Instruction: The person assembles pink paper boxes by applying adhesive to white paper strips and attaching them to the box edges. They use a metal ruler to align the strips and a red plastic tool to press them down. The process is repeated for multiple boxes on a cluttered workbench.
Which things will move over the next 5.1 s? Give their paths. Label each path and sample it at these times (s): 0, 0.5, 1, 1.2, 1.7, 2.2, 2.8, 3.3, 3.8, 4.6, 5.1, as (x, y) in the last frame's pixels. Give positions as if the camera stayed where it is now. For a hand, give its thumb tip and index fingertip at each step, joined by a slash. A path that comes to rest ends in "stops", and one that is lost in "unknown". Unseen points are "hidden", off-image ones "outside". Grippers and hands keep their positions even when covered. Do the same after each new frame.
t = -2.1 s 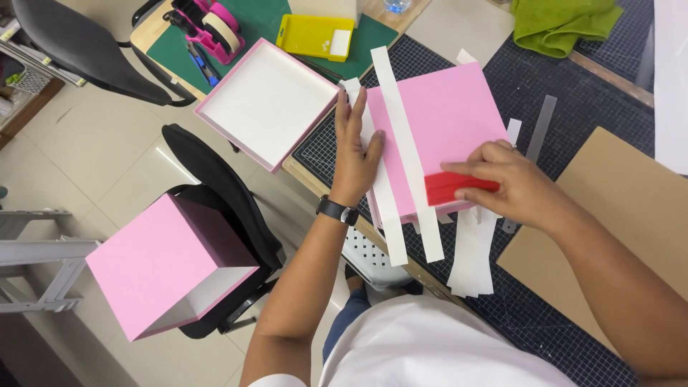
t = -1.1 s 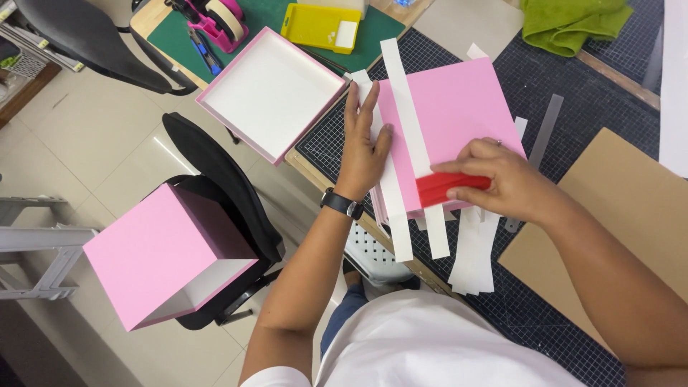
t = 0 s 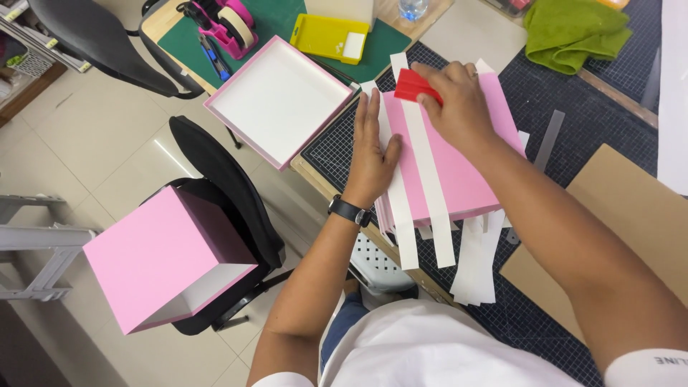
red plastic squeegee: (418, 87) (421, 90) (503, 186) (555, 205) (582, 248) (575, 259) stops
metal ruler: (543, 161) (543, 161) (543, 161) (543, 161) (543, 161) (547, 171) (543, 168) (534, 136) (453, 154) stops
left hand: (397, 136)/(374, 92) (395, 135)/(374, 93) (393, 135)/(380, 91) (394, 133)/(386, 91) (412, 227)/(456, 200) (428, 209)/(461, 189) (421, 245)/(447, 206) (402, 127)/(406, 121) (437, 150)/(442, 120) (437, 148)/(436, 121) (436, 147)/(434, 121)
right hand: (422, 94)/(417, 63) (422, 97)/(413, 71) (453, 196)/(439, 177) (494, 215)/(492, 191) (570, 254)/(588, 245) (508, 210)/(537, 203) (528, 209)/(535, 207) (525, 235)/(521, 231) (457, 226)/(453, 233) (456, 224)/(444, 223) (454, 225)/(443, 224)

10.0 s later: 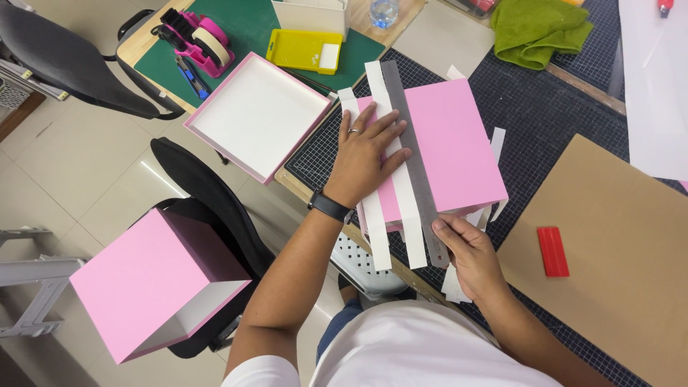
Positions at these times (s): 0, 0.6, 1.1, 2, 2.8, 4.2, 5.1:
left hand: (411, 150)/(406, 124) (411, 150)/(405, 124) (410, 150)/(406, 124) (410, 149)/(405, 124) (408, 147)/(405, 121) (389, 135)/(387, 101) (338, 140)/(344, 110)
right hand: (438, 223)/(428, 217) (436, 224)/(427, 218) (438, 223)/(429, 217) (442, 223)/(429, 221) (441, 226)/(429, 221) (489, 240)/(497, 241) (479, 239)/(502, 227)

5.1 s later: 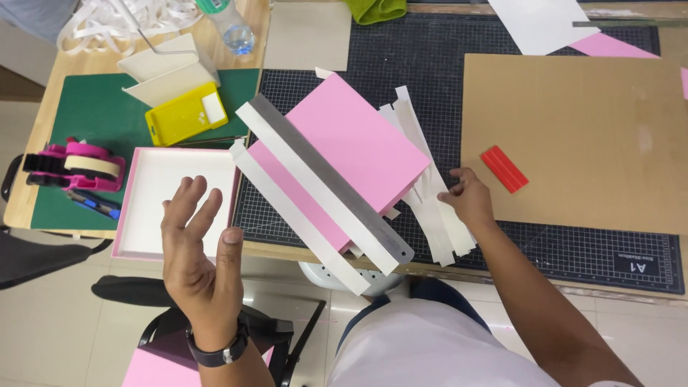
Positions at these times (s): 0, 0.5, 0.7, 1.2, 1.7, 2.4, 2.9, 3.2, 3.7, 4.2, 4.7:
white paper strip: (435, 177) (476, 165) (534, 136) (603, 150) (603, 142) stops
small glue roller with yellow handle: hidden hidden outside outside outside outside outside outside outside (680, 186) (663, 192)
left hand: (230, 228)/(217, 198) (332, 351)/(316, 286) (507, 332)/(535, 322) (658, 232)/(666, 216) (620, 217)/(630, 192) (643, 218)/(645, 202) (632, 219)/(640, 202) (633, 218)/(640, 202) (630, 221)/(636, 202) (626, 226)/(630, 206) (624, 231)/(628, 211)
right hand: (439, 196)/(452, 173) (479, 176)/(490, 188) (542, 159)/(549, 171) (599, 166)/(611, 166) outside outside outside outside outside (682, 200)/(672, 191) (665, 208)/(657, 199)

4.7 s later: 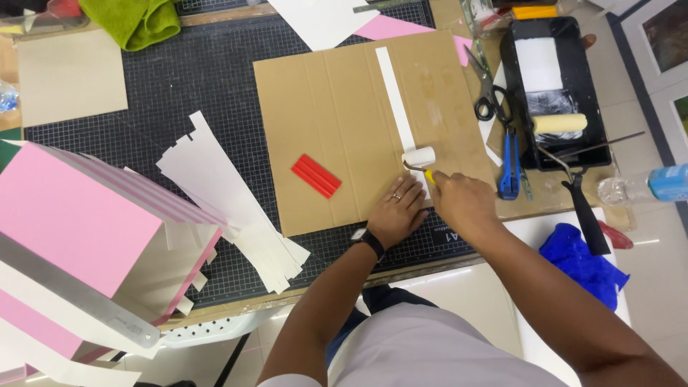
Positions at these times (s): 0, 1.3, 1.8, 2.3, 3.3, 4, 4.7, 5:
small glue roller with yellow handle: (429, 174) (400, 85) (402, 84) (400, 87) (425, 162) (436, 183) (435, 185) (432, 175)
left hand: (429, 210)/(426, 191) (428, 206)/(424, 191) (369, 71)/(380, 56) (377, 62)/(385, 62) (379, 63)/(383, 71) (382, 111)/(398, 91) (417, 203)/(421, 187) (416, 203)/(422, 187)
right hand: (439, 187)/(436, 178) (410, 96)/(407, 90) (409, 97)/(407, 91) (407, 99)/(406, 92) (442, 177)/(433, 164) (443, 196)/(445, 189) (443, 197)/(444, 191) (441, 186)/(439, 178)

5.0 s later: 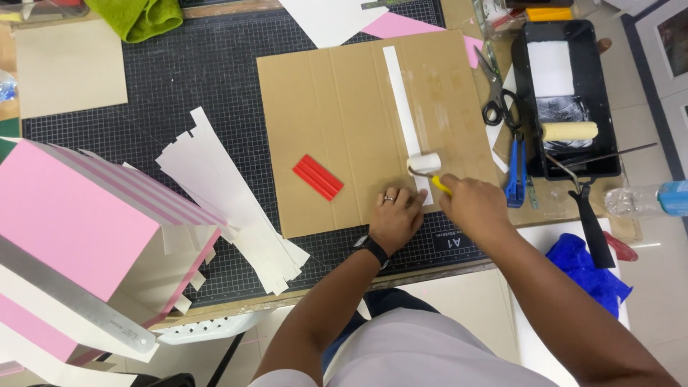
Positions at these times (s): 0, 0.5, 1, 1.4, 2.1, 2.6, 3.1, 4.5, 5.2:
white paper strip: (407, 125) (407, 125) (407, 125) (407, 125) (407, 125) (406, 132) (408, 131) (405, 133) (416, 138)
small glue roller with yellow handle: (436, 182) (504, 126) (599, 134) (599, 143) stops
left hand: (419, 209)/(425, 193) (419, 211)/(425, 195) (421, 214)/(424, 194) (409, 216)/(411, 217) (381, 236)/(395, 222) (372, 216)/(383, 202) (379, 55)/(389, 29) (379, 67)/(408, 51) (395, 46)/(403, 36)
right hand: (445, 194)/(443, 186) (513, 146)/(518, 129) (605, 143)/(612, 135) (439, 196)/(449, 194) (424, 202)/(432, 198) (419, 205)/(425, 197) (427, 206)/(428, 191) stops

